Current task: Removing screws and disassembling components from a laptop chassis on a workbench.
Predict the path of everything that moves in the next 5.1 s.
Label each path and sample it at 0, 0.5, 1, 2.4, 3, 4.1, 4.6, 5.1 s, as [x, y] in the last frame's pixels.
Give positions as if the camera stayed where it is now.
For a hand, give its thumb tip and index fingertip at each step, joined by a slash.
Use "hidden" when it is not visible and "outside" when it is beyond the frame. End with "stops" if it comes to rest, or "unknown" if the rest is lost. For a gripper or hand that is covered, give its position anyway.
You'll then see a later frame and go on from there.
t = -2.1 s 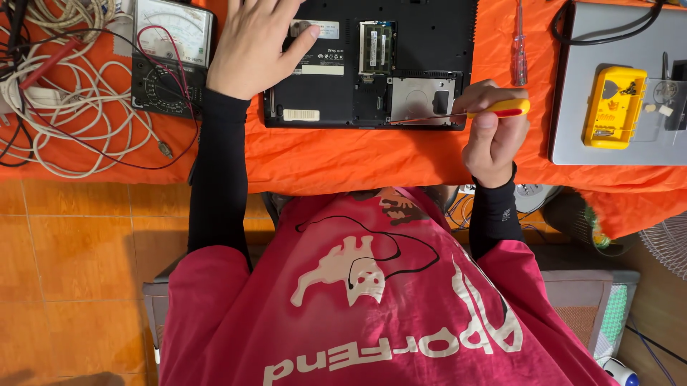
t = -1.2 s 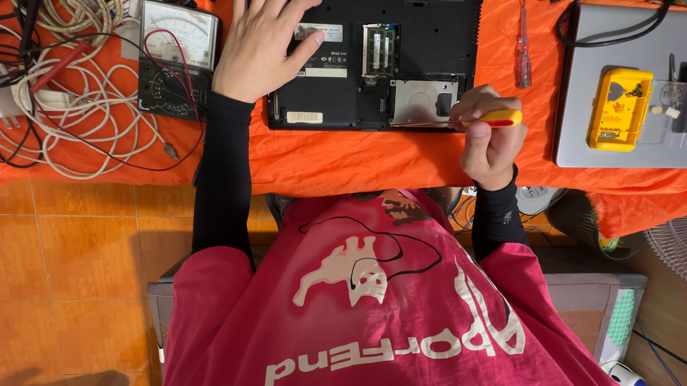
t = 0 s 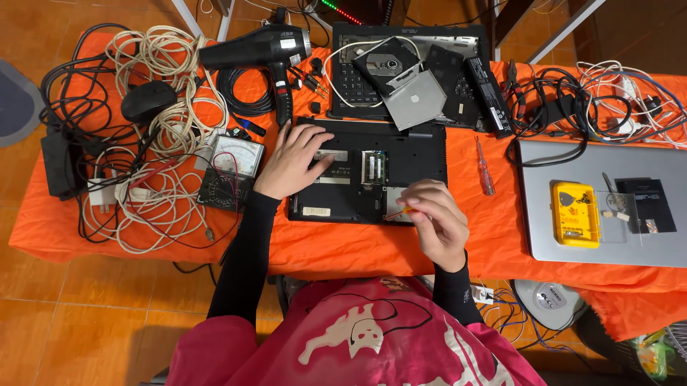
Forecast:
yellow and red screwdriver: [406, 209] [407, 214] [409, 213] [409, 204] [403, 194] [404, 185] [412, 170] [405, 189]
left hand: [331, 160]/[330, 137] [333, 157]/[330, 135] [332, 158]/[330, 135] [334, 147]/[332, 123] [329, 140]/[328, 115] [330, 134]/[328, 108] [333, 130]/[330, 103] [325, 145]/[324, 117]
right hand: [409, 210]/[408, 201] [403, 213]/[407, 205] [410, 214]/[411, 203] [411, 208]/[414, 199] [402, 197]/[402, 185] [407, 191]/[409, 181] [421, 167]/[419, 156] [413, 194]/[413, 185]

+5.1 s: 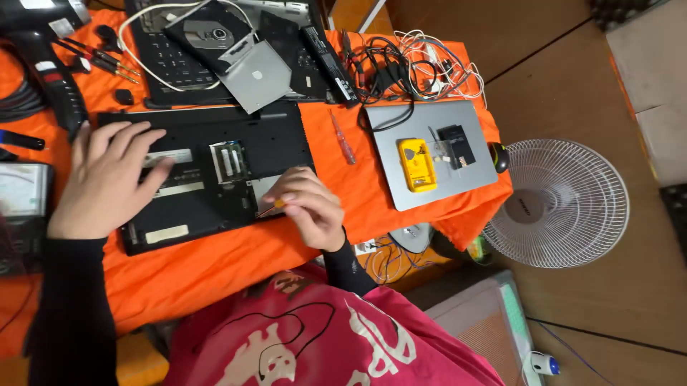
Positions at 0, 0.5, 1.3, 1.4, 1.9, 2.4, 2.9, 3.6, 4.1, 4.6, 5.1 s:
yellow and red screwdriver: [278, 204] [278, 211] [279, 217] stops
right hand: [288, 207]/[285, 198] [277, 216]/[285, 199] [281, 218]/[281, 208] [280, 221]/[283, 207] [278, 226]/[283, 218] [278, 227]/[282, 218] [274, 226]/[281, 218] [277, 231]/[282, 220] [274, 234]/[278, 223] [276, 230]/[278, 221] [280, 221]/[278, 212]

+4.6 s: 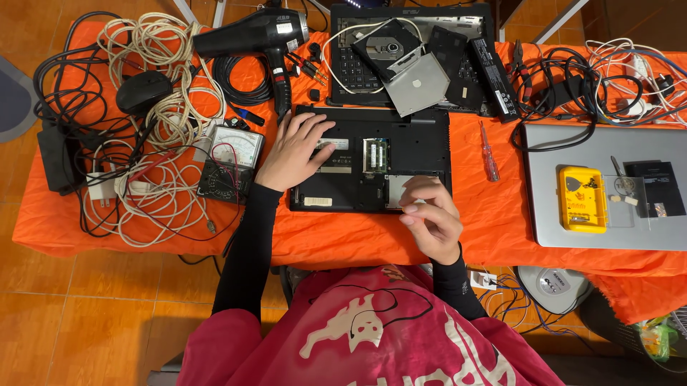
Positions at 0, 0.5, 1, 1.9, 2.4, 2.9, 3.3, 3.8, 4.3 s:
right hand: [401, 217]/[405, 209] [407, 211]/[407, 201] [413, 210]/[410, 197] [415, 211]/[409, 198] [411, 209]/[408, 203] [407, 213]/[410, 201] stops

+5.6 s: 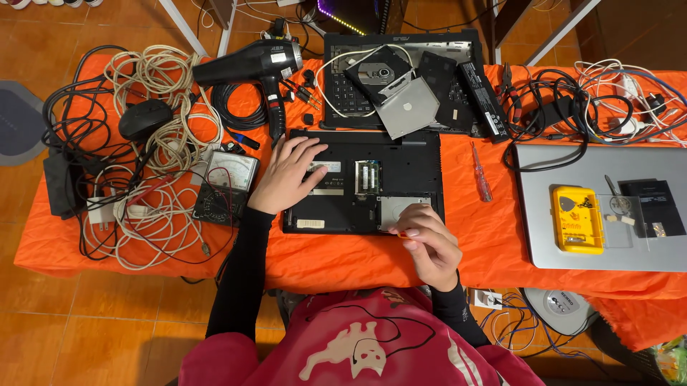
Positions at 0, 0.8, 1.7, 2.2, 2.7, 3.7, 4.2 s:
yellow and red screwdriver: [404, 236] [402, 233] [389, 231] stops
right hand: [403, 241]/[407, 230] [403, 237]/[405, 227] [387, 234]/[389, 225] [393, 237]/[394, 226] stops

